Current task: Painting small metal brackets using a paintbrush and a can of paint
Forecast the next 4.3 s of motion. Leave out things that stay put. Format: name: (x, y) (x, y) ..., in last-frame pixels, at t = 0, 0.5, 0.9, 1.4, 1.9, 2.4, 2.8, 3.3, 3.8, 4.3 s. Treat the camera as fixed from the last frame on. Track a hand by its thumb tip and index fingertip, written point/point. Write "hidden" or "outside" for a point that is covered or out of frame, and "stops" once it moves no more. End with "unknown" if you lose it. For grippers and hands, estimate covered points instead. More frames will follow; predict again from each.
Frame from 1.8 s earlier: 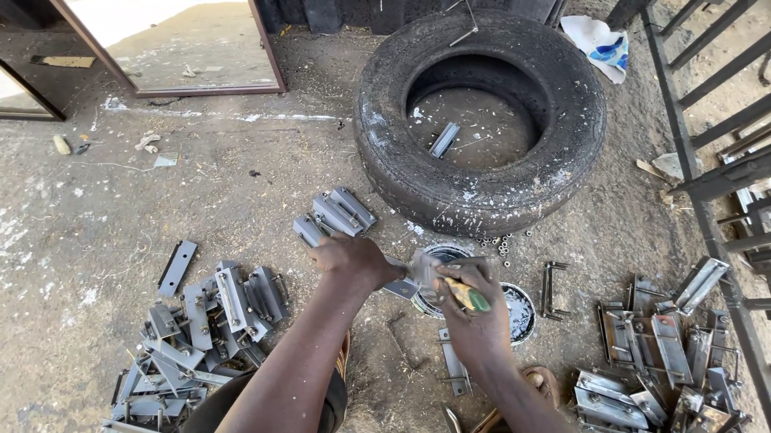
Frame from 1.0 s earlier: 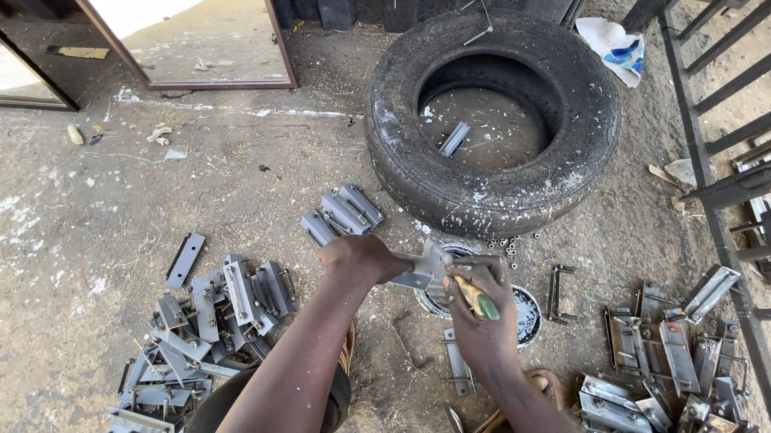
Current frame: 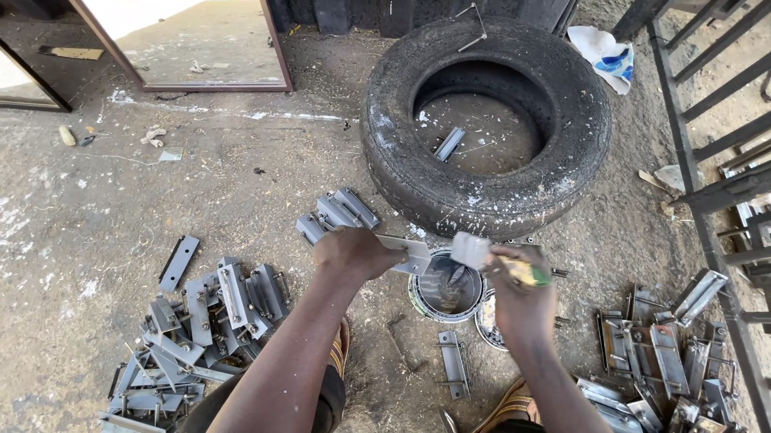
paintbrush with green-tipped wooden handle: (501, 262) (505, 259) (481, 271) (467, 279) (511, 252) (527, 262) (460, 277) (492, 269) (495, 263) (560, 240)
grey metal angle bracket: (398, 253) (403, 241) (401, 236) (399, 243) (405, 240) (415, 230) (402, 246) (402, 236) (407, 232) (412, 222)
left hand: (409, 253)/(368, 260) (419, 255)/(376, 252) (407, 252)/(364, 231) (429, 258)/(370, 244) (420, 271)/(377, 233) (431, 257)/(386, 220) (434, 270)/(375, 249) (420, 236)/(362, 225) (429, 235)/(369, 226) (424, 252)/(376, 221)
right hand: (484, 265)/(492, 252) (499, 254)/(504, 248) (467, 270)/(471, 259) (452, 284)/(452, 269) (497, 248)/(499, 242) (516, 266)/(515, 259) (454, 284)/(449, 268) (483, 265)/(485, 259) (482, 267)/(490, 254) (558, 240)/(561, 237)

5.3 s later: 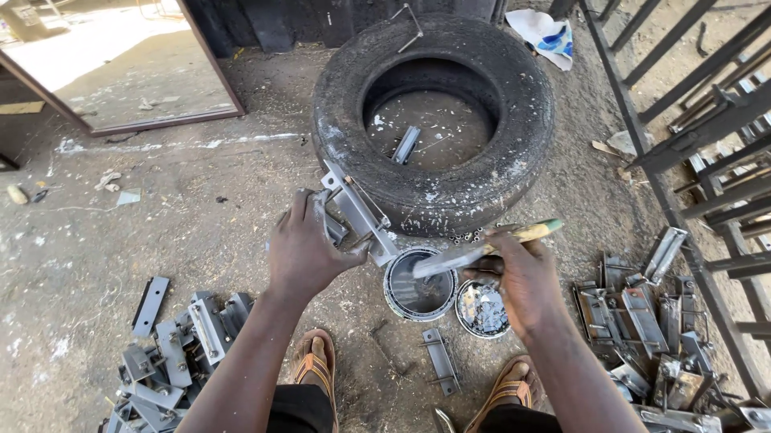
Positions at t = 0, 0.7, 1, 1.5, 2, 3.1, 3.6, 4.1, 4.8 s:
paintbrush with green-tipped wooden handle: (488, 248) (488, 247) (411, 355) (396, 357) (390, 327) (475, 276) (472, 274) (469, 274) (465, 276)
grey metal angle bracket: (359, 213) (348, 260) (354, 238) (335, 205) (344, 209) (393, 237) stops
dark U-shaped double-bolt piece: (383, 348) (383, 348) (383, 348) (381, 335) (385, 321) (441, 249) (436, 249) (433, 249) (428, 249)
left hand: (369, 256)/(325, 200) (350, 262)/(322, 274) (347, 233)/(331, 274) (318, 196)/(334, 239) (307, 197)/(356, 228) (371, 204)/(383, 260) (370, 202)/(383, 240) (382, 219)/(390, 272) (382, 209)/(392, 265)
right hand: (491, 237)/(491, 236) (471, 261)/(474, 271) (408, 361)/(411, 353) (393, 349)/(390, 347) (395, 343)/(395, 341) (447, 248)/(445, 253) (440, 247)/(436, 255) (437, 246)/(430, 255) (434, 246)/(425, 256)

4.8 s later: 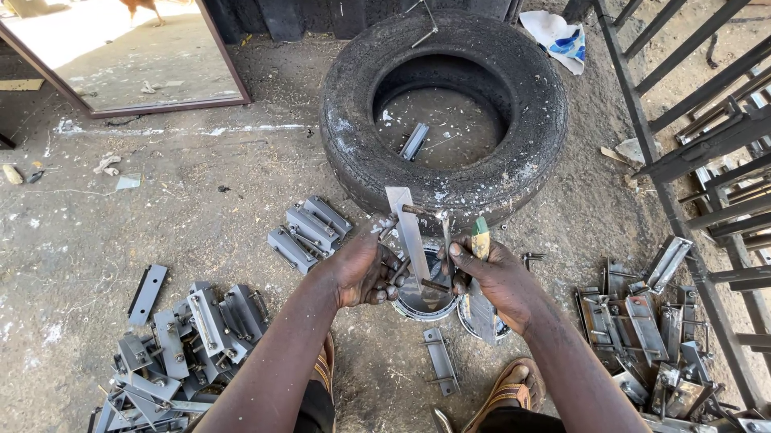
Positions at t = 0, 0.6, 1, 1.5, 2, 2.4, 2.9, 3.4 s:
paintbrush with green-tipped wooden handle: (481, 277) (469, 265) (471, 261) (476, 259) (477, 255) (476, 254) (470, 251) (469, 249)
grey metal angle bracket: (410, 233) (418, 241) (424, 232) (425, 232) (426, 227) (429, 220) (430, 220) (420, 230)
left hand: (401, 205)/(406, 262) (408, 214)/(408, 267) (428, 217)/(417, 265) (420, 219)/(416, 262) (398, 226)/(408, 251) (412, 228)/(429, 239) (426, 235)/(422, 235) (404, 241)/(413, 245)
right hand: (450, 244)/(440, 254) (443, 251)/(448, 248) (445, 244)/(445, 240) stops

